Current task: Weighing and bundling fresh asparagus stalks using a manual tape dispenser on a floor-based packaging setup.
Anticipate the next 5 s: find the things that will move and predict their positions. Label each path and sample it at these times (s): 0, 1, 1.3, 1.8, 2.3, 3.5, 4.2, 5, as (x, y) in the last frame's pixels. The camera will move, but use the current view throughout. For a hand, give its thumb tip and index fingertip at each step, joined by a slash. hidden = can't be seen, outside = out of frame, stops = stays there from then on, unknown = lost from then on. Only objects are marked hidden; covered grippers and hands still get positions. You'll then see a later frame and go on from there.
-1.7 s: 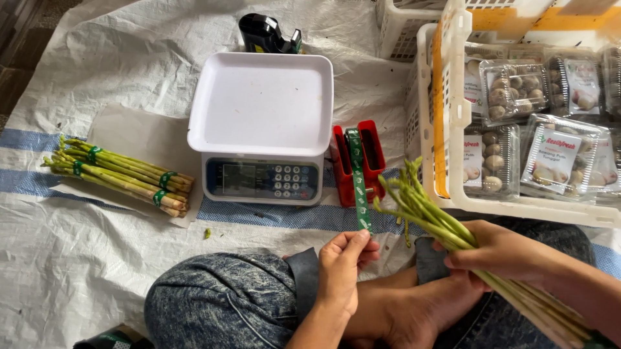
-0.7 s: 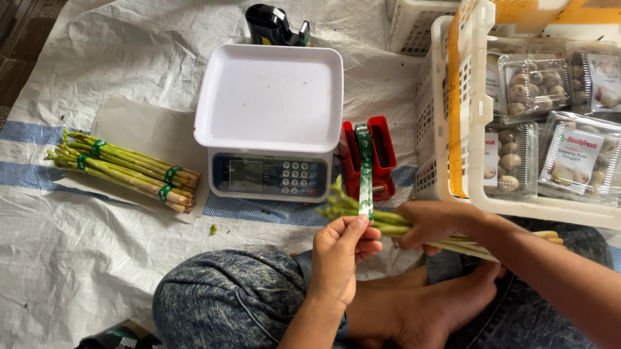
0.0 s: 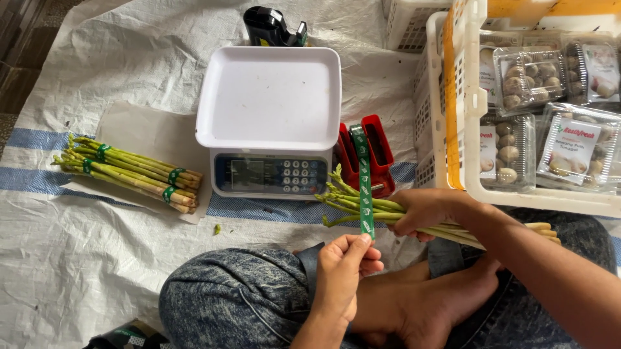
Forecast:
green asparagus bunch: (435, 219) (432, 221) (434, 220) (443, 229) (452, 237) (472, 254) (474, 253) (508, 283)
green printed tape strip: (367, 211) (368, 202) (370, 201) (376, 214) (379, 227) (380, 242) (381, 245) (416, 262)
left hand: (365, 239)/(371, 244) (368, 219)/(370, 217) (366, 230)/(370, 216) (386, 248)/(395, 257) (373, 195)/(367, 194) (366, 193)/(371, 199) (369, 201)/(374, 204) (409, 219)/(420, 212)
right hand: (402, 235)/(400, 233) (403, 235)/(405, 234) (404, 236)/(405, 236) (415, 246)/(415, 243) (419, 253)/(429, 254) (427, 266)/(419, 257) (429, 265)/(424, 257) (464, 297)/(466, 281)

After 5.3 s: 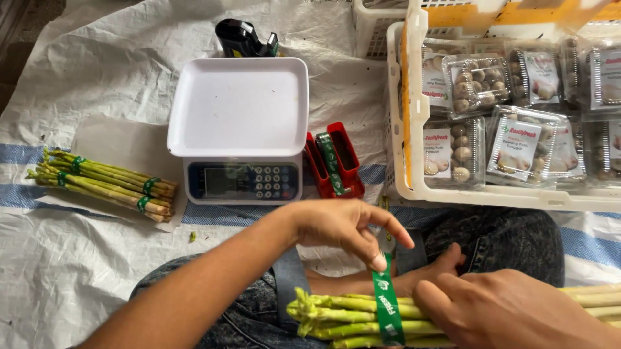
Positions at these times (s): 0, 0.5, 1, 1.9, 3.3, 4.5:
green asparagus bunch: (471, 318) (473, 263) (472, 246) (463, 256) (459, 268) (344, 214)
green printed tape strip: (387, 308) (426, 243) (426, 212) (426, 212) (432, 238) (337, 167)
left hand: (377, 265)/(406, 245) (380, 255)/(389, 234) (412, 255)/(402, 257) (405, 262)/(412, 264) (414, 248)/(402, 248) (376, 307)/(389, 274)
right hand: (453, 325)/(456, 315) (467, 301)/(456, 292) (459, 262)/(452, 263) (440, 271)/(448, 271) (444, 264)/(446, 288) (335, 188)/(323, 207)

